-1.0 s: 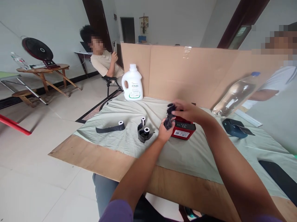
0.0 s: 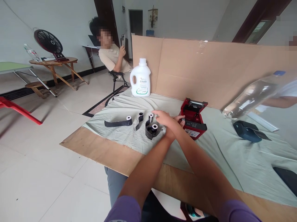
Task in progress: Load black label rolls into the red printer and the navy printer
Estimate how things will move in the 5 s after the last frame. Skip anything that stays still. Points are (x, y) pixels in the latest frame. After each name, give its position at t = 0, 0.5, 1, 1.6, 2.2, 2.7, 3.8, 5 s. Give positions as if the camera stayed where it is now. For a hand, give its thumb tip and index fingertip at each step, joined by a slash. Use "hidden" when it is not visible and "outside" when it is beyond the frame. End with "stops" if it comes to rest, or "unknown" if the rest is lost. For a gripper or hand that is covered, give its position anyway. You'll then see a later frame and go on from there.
black label roll: (150, 118) (152, 116) (182, 118) (193, 124) (195, 123) (193, 125) (195, 129) hidden

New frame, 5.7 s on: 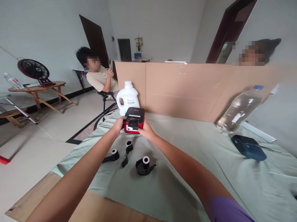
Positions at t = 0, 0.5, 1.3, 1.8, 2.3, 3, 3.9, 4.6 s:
navy label printer: (248, 147) (248, 147) (250, 146) (214, 145) (199, 152) (193, 156) stops
left hand: (127, 117)/(127, 118) (121, 112)/(122, 109) (225, 214)/(234, 198) outside/(240, 210) (203, 179)/(204, 184) (179, 157)/(181, 151) (174, 157)/(179, 151) (177, 154)/(179, 146)
right hand: (135, 127)/(139, 114) (148, 134)/(146, 125) (237, 148)/(254, 149) (208, 152)/(222, 142) (189, 158)/(207, 149) (183, 164)/(197, 150) (182, 169)/(195, 150) (184, 168)/(197, 149)

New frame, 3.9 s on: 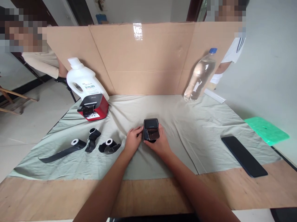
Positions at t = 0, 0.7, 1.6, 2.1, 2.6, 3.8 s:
black label roll: (110, 146) (110, 146) (110, 146) (110, 146) (110, 146) (125, 128)
black label roll: hidden hidden (153, 125) (148, 118) (95, 149) (95, 149)
left hand: (140, 133)/(146, 127) (141, 130)/(144, 123) (148, 122)/(151, 122) (142, 119)/(142, 112) (96, 149)/(91, 146) (125, 134)/(124, 124)
right hand: (145, 141)/(157, 123) (145, 140)/(158, 122) (146, 140)/(158, 123) (146, 139)/(156, 123) (144, 139)/(156, 121) (142, 133)/(146, 122)

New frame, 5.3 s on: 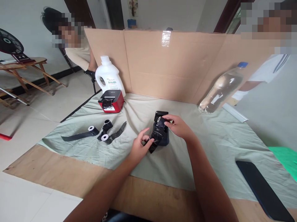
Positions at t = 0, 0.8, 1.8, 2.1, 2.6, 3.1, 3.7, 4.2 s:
navy label printer: (162, 130) (162, 130) (160, 133) (160, 134) (161, 133) (172, 134) (224, 131) (225, 130)
black label roll: (161, 124) (160, 130) (159, 149) (159, 151) (156, 145) hidden hidden hidden
left hand: (152, 139)/(149, 129) (158, 145)/(155, 131) (158, 153)/(159, 154) (157, 154)/(159, 154) (153, 139)/(151, 138) (166, 132)/(165, 130) (223, 128)/(218, 125) (220, 127)/(218, 127)
right hand: (164, 123)/(159, 120) (162, 126)/(160, 125) (163, 128)/(162, 122) (163, 128)/(162, 123) (162, 129)/(165, 124) (171, 127)/(170, 128) (238, 122)/(226, 125) (239, 123)/(231, 124)

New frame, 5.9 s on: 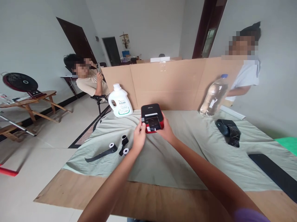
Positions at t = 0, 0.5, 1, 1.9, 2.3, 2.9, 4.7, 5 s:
red label printer: (152, 118) (170, 131) (170, 132) (172, 134) stops
left hand: (144, 122)/(144, 117) (163, 136)/(161, 128) (162, 137)/(161, 129) (165, 139)/(163, 131) (164, 140)/(163, 133) stops

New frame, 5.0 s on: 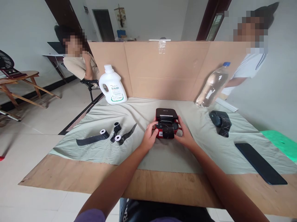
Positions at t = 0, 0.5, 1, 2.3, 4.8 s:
black label roll: (167, 126) (167, 126) (167, 124) (124, 115) (135, 109)
black label roll: (119, 139) (119, 139) (119, 139) (119, 139) (164, 116)
left hand: (157, 129)/(158, 123) (156, 129)/(159, 123) (155, 130)/(159, 123) (157, 131)/(158, 122) (160, 111)/(172, 103)
right hand: (171, 133)/(179, 115) (177, 120)/(173, 113) (165, 123)/(164, 123) (128, 116)/(129, 112) (168, 109)/(161, 105)

